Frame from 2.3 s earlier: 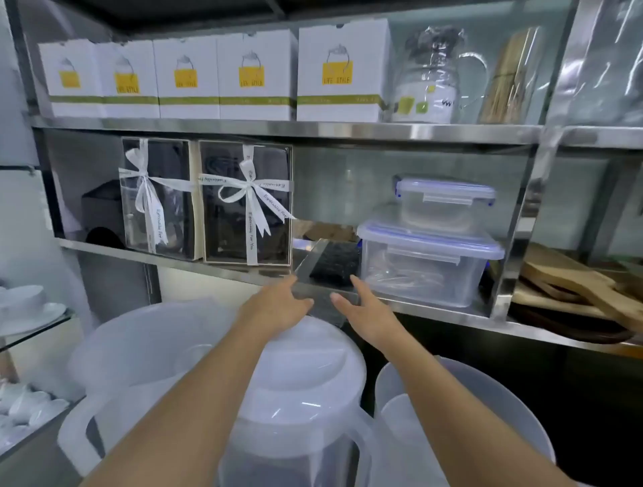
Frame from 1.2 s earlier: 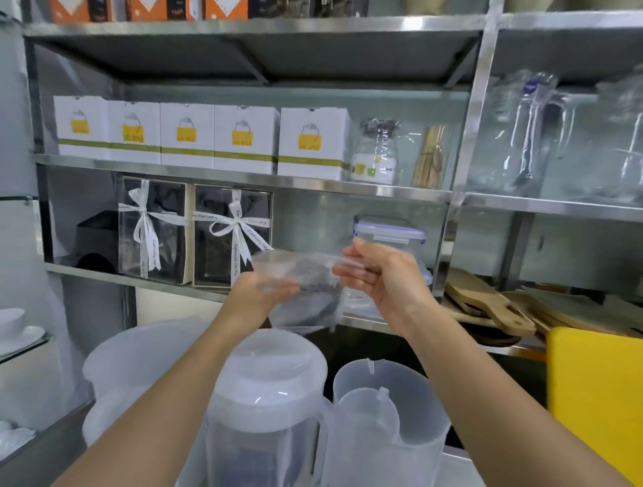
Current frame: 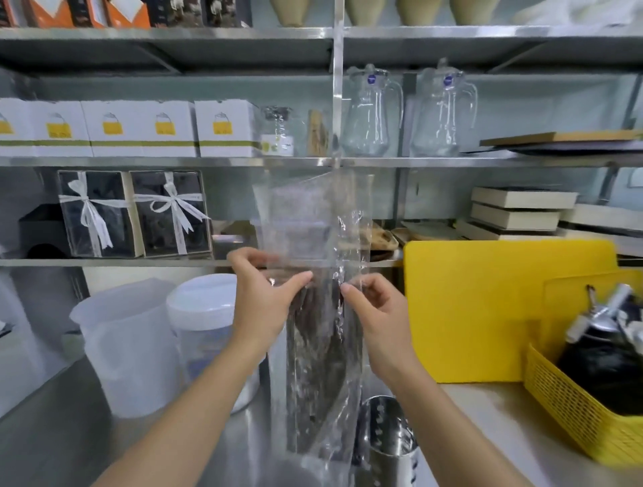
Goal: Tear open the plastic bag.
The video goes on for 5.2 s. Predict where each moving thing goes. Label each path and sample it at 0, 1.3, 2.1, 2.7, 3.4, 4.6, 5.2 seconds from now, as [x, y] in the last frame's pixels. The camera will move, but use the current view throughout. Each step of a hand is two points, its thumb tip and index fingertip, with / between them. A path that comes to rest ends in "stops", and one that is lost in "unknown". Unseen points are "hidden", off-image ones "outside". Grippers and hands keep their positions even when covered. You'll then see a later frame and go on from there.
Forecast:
clear plastic bag: [316, 316] [394, 435] [371, 389] [332, 382] [380, 351] [397, 310] [425, 333]
bundle of black straws: [320, 367] outside [384, 445] [363, 443] [419, 449] [424, 400] [454, 425]
left hand: [310, 272]/[270, 254] [400, 361]/[401, 365] [337, 348]/[350, 368] [336, 343]/[335, 337] [375, 353]/[437, 269] [382, 301]/[349, 214] [334, 313]/[332, 312]
right hand: [341, 284]/[346, 295] [399, 349]/[433, 374] [406, 356]/[434, 363] [331, 448]/[348, 352] [402, 382]/[398, 382] [500, 354]/[503, 351] [544, 364]/[541, 366]

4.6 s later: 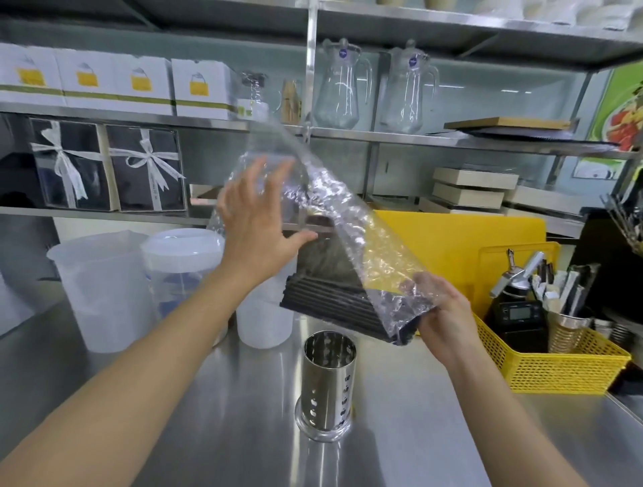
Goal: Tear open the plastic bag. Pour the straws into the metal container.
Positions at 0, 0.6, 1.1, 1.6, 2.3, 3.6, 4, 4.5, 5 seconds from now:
clear plastic bag: [332, 241] [357, 265] [391, 288] [412, 298] [398, 286] [424, 288] [426, 288] [413, 275] [369, 259]
bundle of black straws: [347, 309] [371, 333] [418, 346] [449, 359] [440, 351] [427, 357] [426, 355] [419, 342] [392, 316]
left hand: [319, 232]/[291, 155] [285, 247]/[282, 245] [312, 280]/[313, 276] [334, 309]/[336, 302] [332, 234]/[308, 194] [428, 240]/[422, 250] [424, 239]/[420, 249] [396, 230]/[393, 238] [332, 226]/[333, 233]
right hand: [412, 282]/[413, 278] [446, 293]/[443, 294] [489, 301]/[484, 302] [514, 305]/[505, 305] [493, 286]/[490, 288] [499, 346]/[490, 341] [499, 346]/[491, 342] [491, 320]/[484, 314] [443, 266]/[438, 265]

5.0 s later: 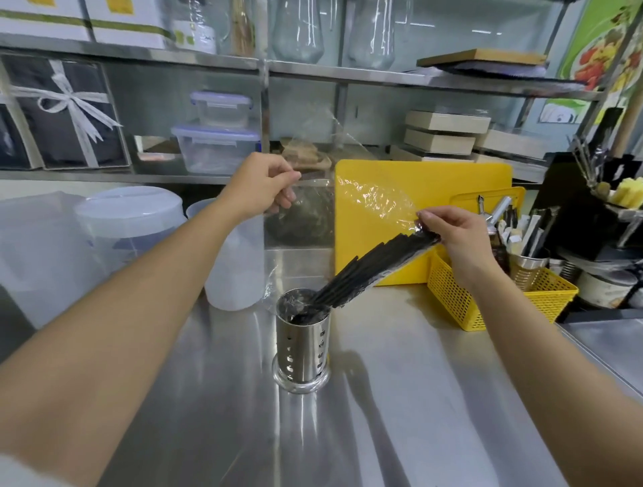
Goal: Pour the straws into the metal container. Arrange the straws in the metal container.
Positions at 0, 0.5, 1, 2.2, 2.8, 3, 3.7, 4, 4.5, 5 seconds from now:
clear plastic bag: [342, 211] [313, 224] [292, 224] [281, 213] [278, 203] [288, 179] [365, 213] [435, 246] [470, 303] [439, 398]
bundle of black straws: [367, 269] [339, 272] [323, 277] [299, 300] [305, 301] stops
left hand: [299, 174]/[301, 183] [253, 198]/[258, 206] [232, 201]/[240, 206] [208, 195]/[209, 199] [196, 175]/[200, 178] [215, 168]/[214, 167] [292, 209]/[292, 212] [366, 234]/[364, 241] [400, 275]/[395, 279] [376, 375]/[374, 384]
right hand: [420, 214]/[415, 214] [392, 200]/[388, 201] [370, 188]/[367, 193] [367, 177]/[367, 177] [352, 199]/[353, 196] [377, 167]/[377, 165] [432, 219]/[437, 213] [508, 253]/[519, 249] [536, 294]/[545, 293] [494, 394]/[501, 392]

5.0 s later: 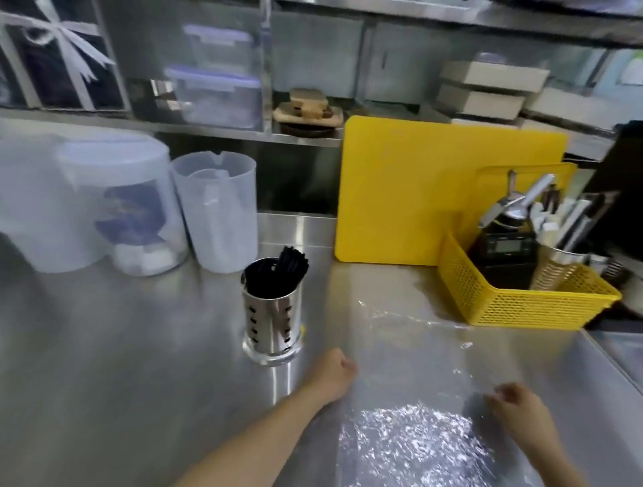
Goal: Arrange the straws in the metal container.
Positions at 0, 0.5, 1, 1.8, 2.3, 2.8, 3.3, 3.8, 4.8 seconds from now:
clear plastic bag: [417, 397] [393, 372] stops
bundle of black straws: [278, 274] [278, 274] [278, 274] [287, 274] [285, 274] [283, 270] [266, 270] [267, 270] [265, 260]
a few black straws: hidden hidden hidden hidden hidden hidden hidden [258, 251] [245, 185]
left hand: [353, 361]/[347, 370] [347, 339]/[341, 331] [272, 255]/[273, 255] [289, 266]/[284, 262] [292, 271]/[293, 265] [283, 259]/[282, 266] [270, 258]/[273, 252] [270, 259]/[272, 251] [226, 145]/[229, 145]
right hand: [486, 401]/[494, 399] [453, 341]/[458, 340] [328, 259]/[325, 260] [291, 267]/[301, 258] [287, 263]/[295, 254] [305, 247]/[305, 249] [263, 247]/[264, 239] [274, 240]/[275, 242] [285, 220]/[265, 194]

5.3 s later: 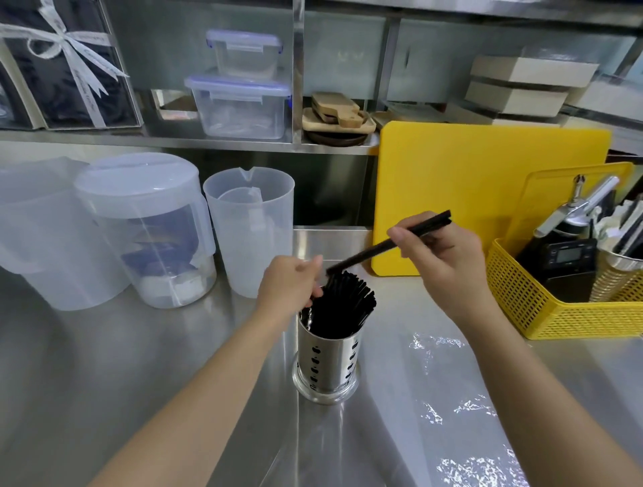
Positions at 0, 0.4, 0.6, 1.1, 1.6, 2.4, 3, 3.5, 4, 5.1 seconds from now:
a few black straws: [387, 244] [357, 302] hidden hidden hidden hidden hidden hidden hidden hidden
a few black straws: hidden hidden hidden hidden hidden hidden hidden [332, 258] [326, 254] [323, 229]
left hand: [323, 256]/[323, 280] [349, 323]/[355, 319] [360, 317]/[359, 303] [315, 271]/[319, 266] [334, 281]/[335, 278] [330, 268]/[331, 273] [337, 276]/[337, 274] [338, 244]/[341, 245] [338, 224]/[336, 216] [319, 206]/[328, 198]
right hand: [387, 230]/[386, 238] [344, 302]/[345, 302] [343, 300]/[342, 304] [357, 264]/[354, 264] [337, 270]/[332, 273] [342, 260]/[338, 265] [341, 264]/[338, 268] [339, 238]/[337, 242] [344, 235]/[341, 236] [318, 242]/[313, 244]

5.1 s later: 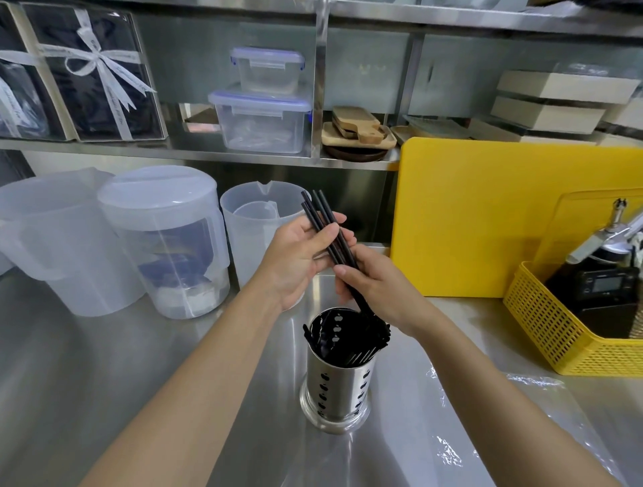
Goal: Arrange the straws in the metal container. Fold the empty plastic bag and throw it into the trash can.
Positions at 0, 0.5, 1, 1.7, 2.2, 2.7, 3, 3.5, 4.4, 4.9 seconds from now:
clear plastic bag: [507, 432] [507, 432] [507, 432] [507, 432] [507, 432] [507, 432] [507, 432] [507, 432] outside outside
a few black straws: [339, 251] [317, 229] [389, 246] [366, 302] hidden hidden hidden hidden hidden hidden
left hand: [335, 227]/[344, 219] [283, 206]/[292, 203] [335, 253]/[333, 255] [375, 323]/[376, 289] [354, 337]/[358, 319] [382, 290]/[372, 264] [516, 421]/[491, 360] [486, 477]/[444, 425] [462, 473]/[462, 479] [436, 484]/outside
right hand: [333, 265]/[327, 267] [377, 261]/[372, 243] [390, 220]/[380, 242] [354, 297]/[360, 303] [353, 317]/[347, 318] [410, 298]/[411, 275] [495, 390]/[503, 342] [590, 484]/[616, 465] outside outside

